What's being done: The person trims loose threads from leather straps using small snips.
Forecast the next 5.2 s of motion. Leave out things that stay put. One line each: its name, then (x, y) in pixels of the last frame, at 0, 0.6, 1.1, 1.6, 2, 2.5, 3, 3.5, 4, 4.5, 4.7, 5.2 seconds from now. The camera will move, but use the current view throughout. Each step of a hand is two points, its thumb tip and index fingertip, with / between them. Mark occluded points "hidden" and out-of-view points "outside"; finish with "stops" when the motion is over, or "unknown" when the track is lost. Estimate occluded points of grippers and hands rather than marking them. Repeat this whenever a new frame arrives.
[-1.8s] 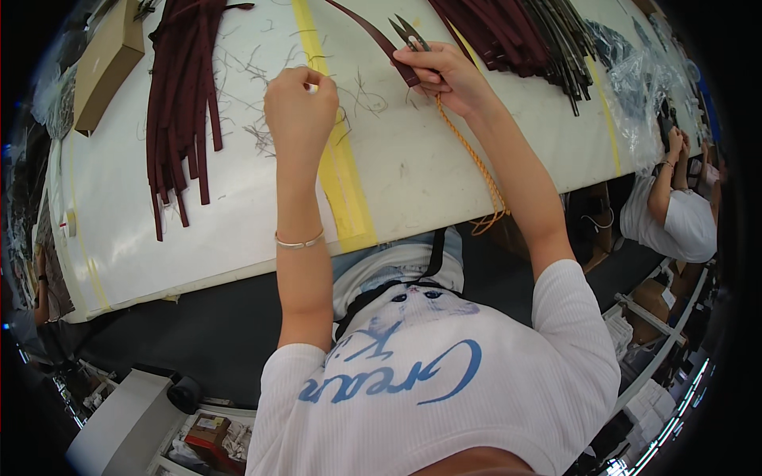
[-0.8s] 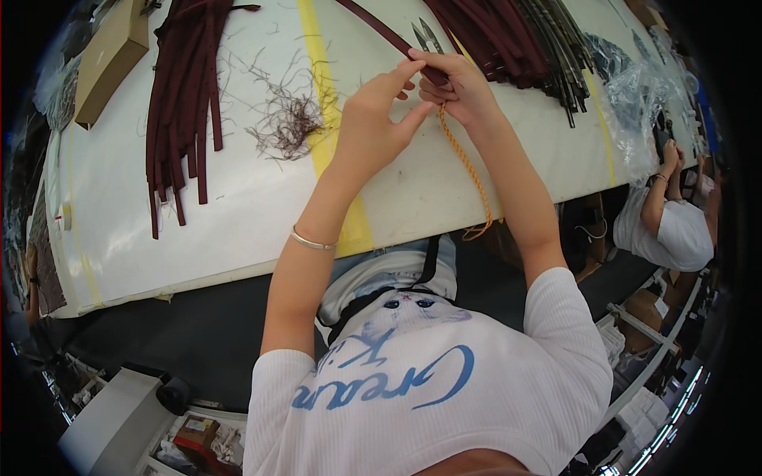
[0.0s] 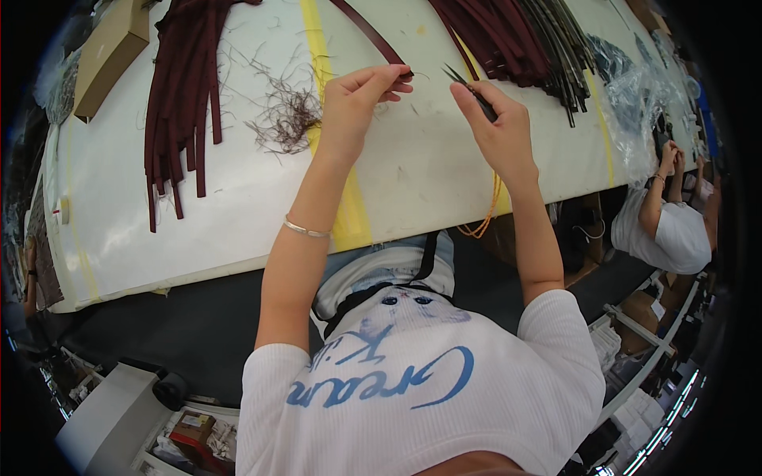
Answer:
small metal thread snips with orange cord: (472, 92) (432, 94) (429, 93) (446, 57) (416, 50) (417, 47) (423, 41) (428, 74) (424, 78) (423, 78) (437, 37) (410, 33)
burgundy leather strap: (361, 23) (357, 25) (356, 26) (353, 22) (353, 11) (368, 8) (364, 12) (353, 19) (353, 22) (351, 22) (351, 18) outside
left hand: (391, 68)/(406, 68) (392, 69)/(403, 66) (395, 70)/(406, 68) (390, 66)/(403, 66) (377, 79)/(381, 78) (411, 97)/(412, 73) (399, 82)/(401, 78) (383, 66)/(389, 62) (387, 68)/(392, 66) (381, 65)/(387, 62) (386, 65)/(391, 62) (301, 67)/(271, 59)
right hand: (457, 86)/(461, 94) (421, 99)/(440, 110) (421, 98)/(441, 111) (438, 52)/(435, 71) (401, 59)/(401, 71) (402, 54)/(410, 70) (424, 39)/(417, 65) (419, 80)/(436, 81) (412, 86)/(434, 87) (410, 83)/(428, 84) (419, 50)/(427, 64) (396, 43)/(404, 49)

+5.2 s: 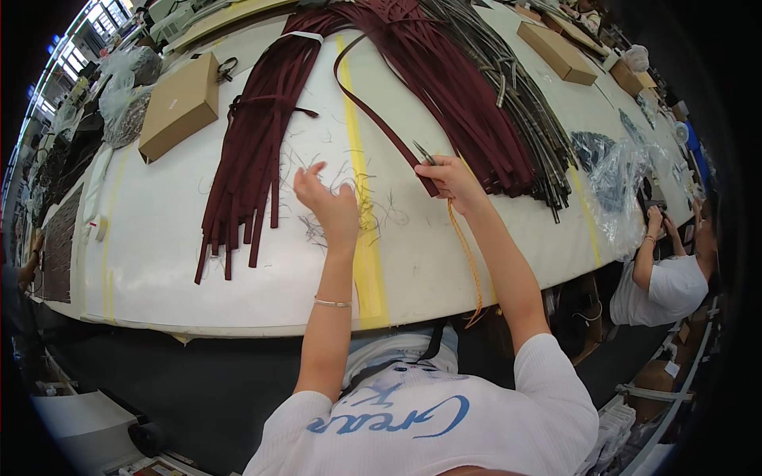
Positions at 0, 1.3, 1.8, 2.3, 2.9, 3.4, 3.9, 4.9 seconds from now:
small metal thread snips with orange cord: (427, 158) (529, 208) (520, 163) (519, 140) (463, 141) (482, 175) (482, 174) (429, 278)
burgundy leather strap: (355, 101) (406, 71) (453, 101) hidden hidden hidden hidden hidden
burgundy leather strap: hidden hidden hidden hidden hidden (223, 174) (223, 171) (286, 190)
left hand: (347, 179)/(325, 168) outside (420, 48)/(412, 51) (403, 219)/(400, 209) (460, 321)/(453, 312) (223, 199)/(213, 197) (217, 197)/(211, 193) (252, 163)/(267, 158)
right hand: (417, 167)/(423, 171) (519, 215)/(518, 221) (509, 168)/(512, 177) (507, 137)/(522, 147) (453, 146)/(454, 155) (480, 163)/(478, 169) (475, 163)/(472, 168) (405, 286)/(393, 286)

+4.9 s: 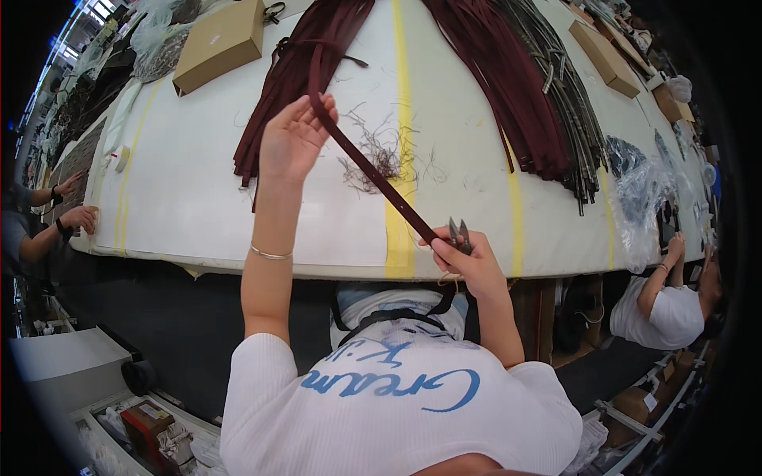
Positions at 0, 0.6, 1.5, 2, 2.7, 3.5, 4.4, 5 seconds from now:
small metal thread snips with orange cord: (460, 238) (562, 221) (560, 190) (502, 204) (487, 197) (484, 190) (529, 173) (535, 175)
burgundy leather strap: (333, 129) (334, 154) (374, 195) (368, 199) (363, 202) (359, 203) (361, 193) (362, 196)
left hand: (299, 99)/(315, 97) (93, 121)/(99, 109) (484, 203)/(485, 185) (469, 195)/(469, 179) (469, 195)/(471, 171) (470, 194)/(468, 172) (463, 170)/(463, 165) (466, 174)/(462, 169)
right hand: (435, 242)/(423, 240) (541, 221)/(536, 220) (540, 185)/(539, 189) (497, 208)/(509, 192) (485, 206)/(493, 189) (482, 201)/(490, 184) (510, 168)/(519, 199) (517, 168)/(521, 201)

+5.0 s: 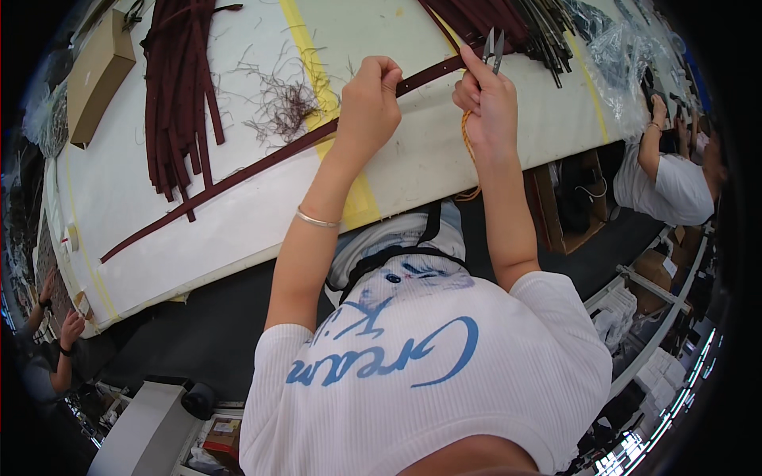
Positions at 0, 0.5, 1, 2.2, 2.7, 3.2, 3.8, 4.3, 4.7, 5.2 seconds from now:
small metal thread snips with orange cord: (493, 54) (481, 53) (480, 53) (428, 100) (442, 55) (431, 24) (404, 59) (395, 69) (394, 66) (418, 41)
burgundy leather strap: (286, 152) (285, 155) (286, 152) hidden (293, 144) (271, 157) (272, 159) (272, 160) (275, 161) (281, 153)
left hand: (402, 76)/(394, 71) (405, 76)/(402, 76) (415, 81)/(409, 76) unknown
right hand: (465, 51)/(484, 90) (455, 52)/(475, 93) (457, 53)/(475, 94) (416, 103)/(439, 111) (429, 61)/(442, 86) (410, 31)/(438, 57) (383, 63)/(402, 65) (378, 76)/(399, 69) (379, 72)/(403, 74) (398, 47)/(418, 69)

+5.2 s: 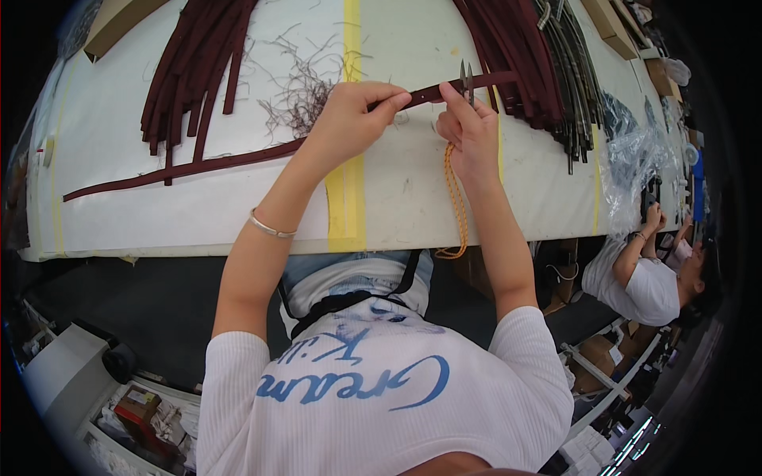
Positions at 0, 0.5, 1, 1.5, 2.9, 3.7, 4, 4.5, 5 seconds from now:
small metal thread snips with orange cord: (468, 87) (451, 80) (415, 118) (470, 88) (433, 108) (470, 87) (475, 87) (473, 87) (410, 122)
left hand: (405, 101)/(405, 102) (384, 79)/(388, 86) (391, 79)/(392, 86) (366, 59)/(371, 67) (386, 99)/(390, 86) (406, 101)/(406, 99) (403, 92)/(405, 89) (391, 79)/(393, 85) (386, 77)/(387, 83)
right hand: (447, 85)/(457, 114) (440, 86)/(438, 105) (400, 118)/(424, 127) (449, 90)/(469, 123) (413, 111)/(432, 109) (448, 93)/(444, 105) (453, 91)/(446, 102) (449, 91)/(442, 103) (396, 127)/(421, 135)

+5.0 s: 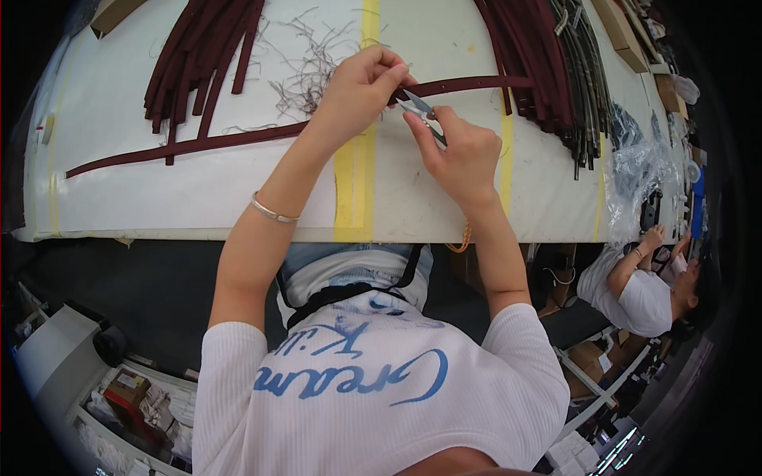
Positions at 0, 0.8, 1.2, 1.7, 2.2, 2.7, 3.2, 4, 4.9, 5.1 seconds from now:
small metal thread snips with orange cord: (425, 114) (484, 73) (492, 71) (502, 73) (445, 97) (445, 100) (443, 100) (490, 85) (456, 98) (440, 105)
burgundy leather strap: (293, 130) (283, 134) (284, 119) (291, 116) (292, 113) (292, 118) (292, 119) (291, 116) (268, 122) (270, 120)
left hand: (405, 68)/(404, 74) (380, 44)/(386, 50) (380, 54)/(376, 44) (395, 77)/(400, 83) (398, 76)/(402, 53) (403, 74)/(401, 50) (406, 77)/(405, 52) (366, 42)/(358, 34) (388, 84)/(393, 80) (392, 84)/(394, 76)
right hand: (411, 118)/(435, 129) (459, 73)/(476, 107) (466, 71)/(484, 105) (477, 73)/(490, 109) (427, 98)/(443, 105) (427, 100)/(443, 109) (428, 98)/(444, 108) (463, 84)/(469, 108) (439, 95)/(453, 101) (424, 107)/(443, 103)

